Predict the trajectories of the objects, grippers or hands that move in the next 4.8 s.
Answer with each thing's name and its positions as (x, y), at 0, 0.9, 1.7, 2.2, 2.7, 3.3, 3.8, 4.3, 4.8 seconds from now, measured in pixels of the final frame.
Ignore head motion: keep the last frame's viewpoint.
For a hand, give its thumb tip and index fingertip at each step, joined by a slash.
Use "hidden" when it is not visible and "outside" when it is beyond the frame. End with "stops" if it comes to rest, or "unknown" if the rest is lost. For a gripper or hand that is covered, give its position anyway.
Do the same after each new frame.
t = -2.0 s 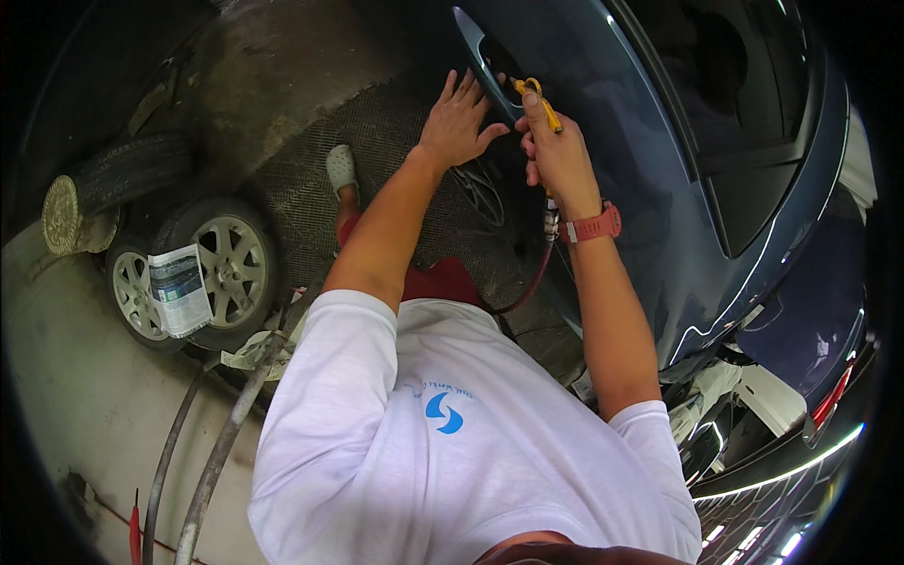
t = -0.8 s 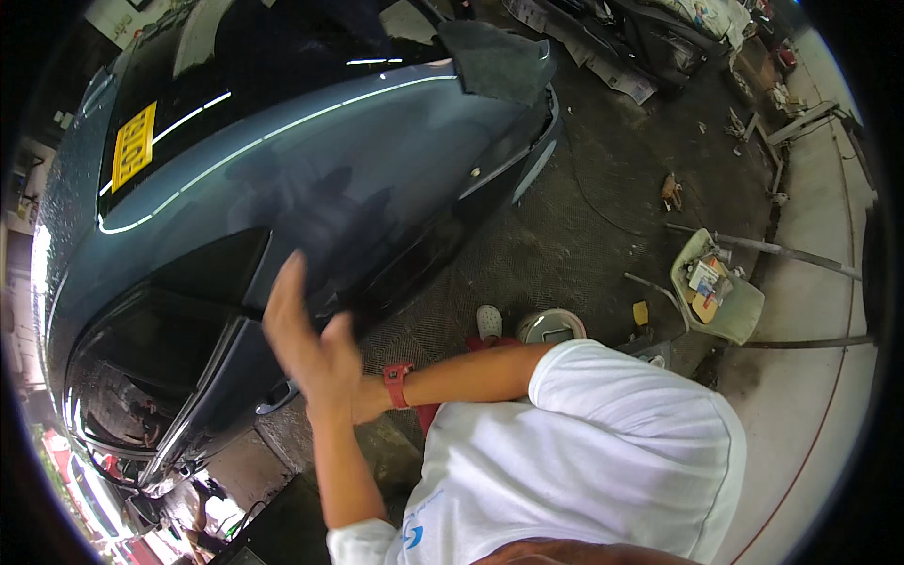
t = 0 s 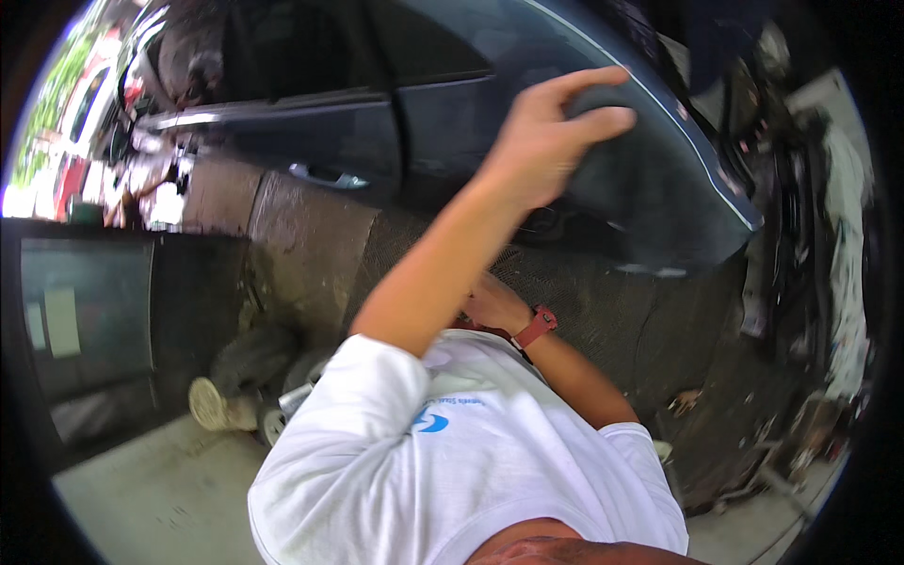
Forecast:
yellow air blow gun: hidden (365, 208) (351, 212) (349, 223) (358, 222) (349, 208) (383, 199) (357, 177) (331, 185)
dark gray cloth: (621, 153) (267, 181) (304, 191) (343, 196) (376, 206) (369, 216) (357, 216) (358, 209) (334, 205)
left hand: (620, 122)/(610, 77) (324, 156)/(300, 134) (304, 182)/(300, 183) (334, 194)/(337, 196) (363, 205)/(375, 200) (406, 197)/(400, 196) (388, 192)/(373, 186) (402, 185)/(384, 180) (371, 175)/(356, 171)
right hand: (440, 301)/(438, 280) (356, 213)/(372, 227) (335, 218)/(366, 232) (325, 229)/(366, 243) (332, 229)/(375, 249) (324, 220)/(369, 229) (376, 209)/(394, 220) (350, 190)/(374, 194) (324, 200)/(348, 204)

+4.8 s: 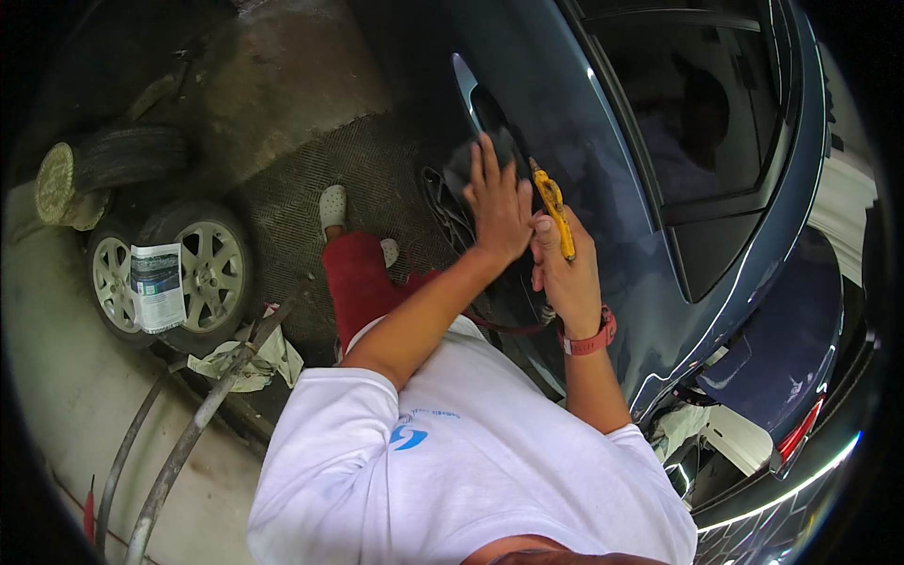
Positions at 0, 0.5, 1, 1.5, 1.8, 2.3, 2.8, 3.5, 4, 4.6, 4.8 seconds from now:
yellow air blow gun: (552, 205) (536, 192) (521, 125) (480, 88) (498, 119) (524, 225) (578, 221) (539, 187) (489, 27) outside outside
dark gray cloth: (477, 167) (439, 61) (436, 88) (438, 88) (441, 87) (460, 158) (531, 215) (430, 8) outside (419, 5) (415, 50)
left hand: (526, 181)/(510, 150) (461, 51)/(435, 46) (488, 101)/(476, 79) (457, 107)/(443, 91) (451, 114)/(457, 89) (482, 185)/(487, 151) (539, 235)/(533, 207) (480, 31)/(449, 4) outside (452, 5)/outside (437, 42)/(410, 40)
right hand: (539, 215)/(532, 230) (525, 199)/(521, 224) (506, 122)/(501, 158) (466, 83)/(469, 119) (481, 116)/(481, 153) (510, 226)/(507, 255) (566, 224)/(550, 242) (523, 188)/(516, 219) (472, 25)/(462, 58) outside outside

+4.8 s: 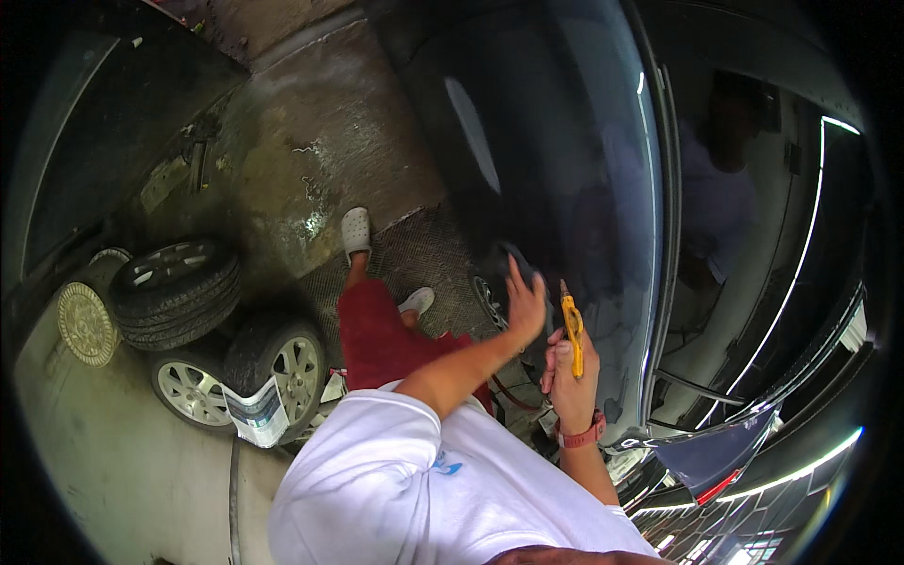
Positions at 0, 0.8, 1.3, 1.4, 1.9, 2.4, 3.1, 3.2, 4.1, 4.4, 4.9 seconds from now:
yellow air blow gun: (573, 326) (525, 289) (494, 272) (490, 274) (478, 285) (483, 287) (575, 350) (575, 352) (556, 338) (562, 319) (514, 305)
dark gray cloth: (520, 275) (478, 234) (429, 149) (457, 205) (402, 93) (413, 83) (600, 136) (595, 135) (526, 27) (467, 44) (411, 104)
left hand: (541, 275)/(512, 250) (477, 207)/(471, 212) (431, 133)/(424, 143) (456, 179)/(448, 189) (399, 75)/(397, 89) (429, 84)/(412, 78) (623, 178)/(641, 137) (619, 197)/(643, 162) (578, 55)/(567, 8) (502, 63)/(478, 32) (408, 83)/(399, 87)
right hand: (557, 338)/(548, 343) (512, 297)/(512, 311) (478, 277)/(484, 295) (476, 279)/(482, 295) (463, 290)/(469, 303) (465, 299)/(474, 304) (561, 372)/(544, 353) (563, 375)/(546, 355) (539, 358)/(530, 349) (548, 335)/(533, 332) (495, 308)/(500, 325)

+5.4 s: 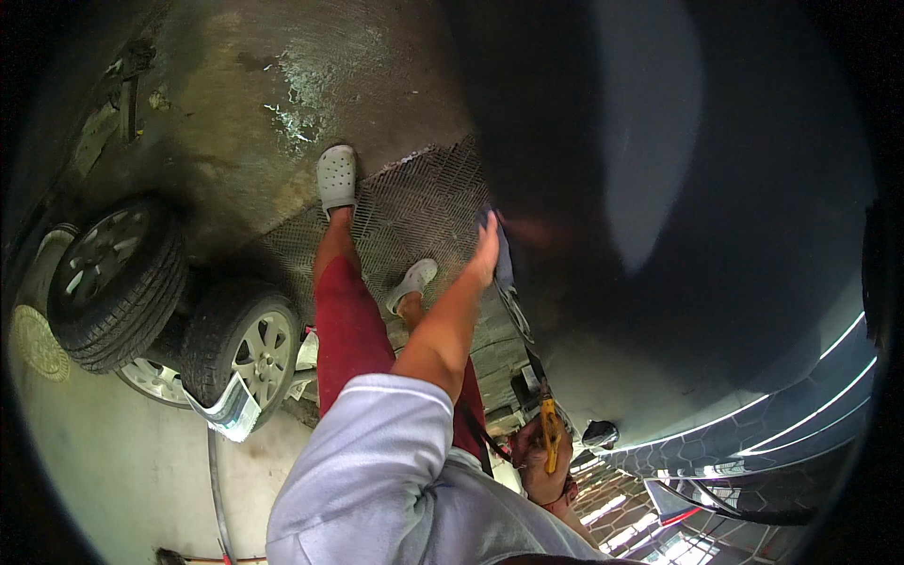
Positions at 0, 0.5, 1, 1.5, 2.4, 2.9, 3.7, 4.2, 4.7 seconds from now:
yellow air blow gun: (551, 429) (542, 449) (573, 484) (563, 498) (563, 503) (555, 494) (560, 501) (554, 497) (542, 483)
dark gray cloth: (499, 247) (520, 291) (546, 348) (647, 62) (748, 355) (554, 344) (581, 436) outside hidden
left hand: (488, 210)/(482, 223) outside (559, 346)/(536, 319) (707, 134)/(644, 6) (765, 335)/(844, 333) (576, 359)/(554, 322) (594, 431)/(593, 421) outside (680, 528)/(701, 536)
right hand: (534, 448)/(526, 434) (523, 466)/(519, 449) (559, 512)/(545, 478) (547, 528)/(538, 486) (549, 522)/(542, 499) (546, 507)/(540, 488) (557, 510)/(547, 496) (550, 504)/(542, 496) (539, 495)/(531, 478)

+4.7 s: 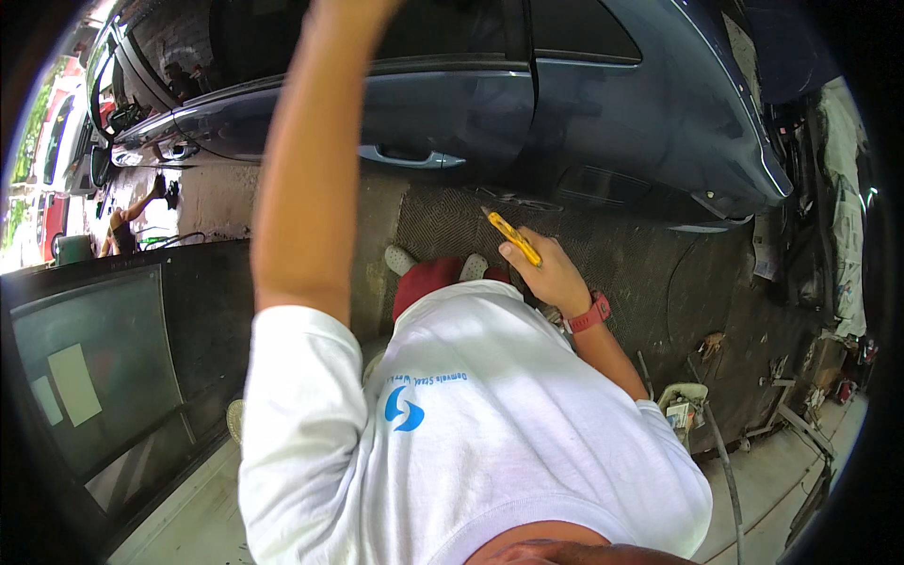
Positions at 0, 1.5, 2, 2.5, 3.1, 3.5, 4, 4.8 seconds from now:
yellow air blow gun: (513, 236) (273, 194) (269, 213) (302, 201) (336, 195) (345, 192) (278, 196) (243, 189)
right hand: (506, 247)/(520, 250) (257, 202)/(287, 212) (256, 222)/(283, 232) (289, 212)/(306, 230) (319, 206)/(342, 220) (327, 201)/(351, 213) (261, 206)/(284, 211) (228, 189)/(248, 194)

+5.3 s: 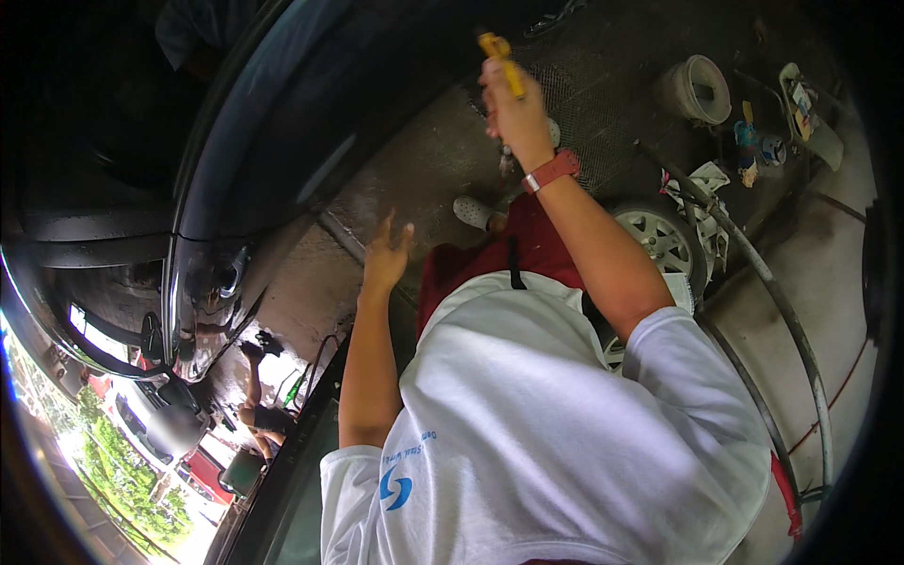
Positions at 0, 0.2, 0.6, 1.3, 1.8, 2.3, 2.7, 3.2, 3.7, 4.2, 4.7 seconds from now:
yellow air blow gun: (501, 61) (410, 141) (482, 85) (505, 87) (382, 182) (344, 207) (337, 207) (413, 176) (442, 140) (363, 216) (378, 155)
left hand: (409, 227)/(389, 212) (382, 177)/(361, 154) (429, 261)/(419, 252) (416, 284)/(407, 279) (418, 312)/(409, 307) (423, 298)/(415, 295) (338, 247)/(315, 251) (314, 138)/(276, 175) (414, 112)/(369, 86) (316, 266)/(287, 278) (436, 285)/(442, 288)
right hand: (483, 65)/(477, 85) (400, 148)/(414, 146) (467, 84)/(478, 109) (495, 81)/(493, 107) (369, 192)/(386, 184) (334, 227)/(358, 209) (325, 230)/(350, 213) (402, 196)/(430, 199) (430, 159)/(452, 169) (351, 243)/(381, 229) (362, 173)/(392, 172)

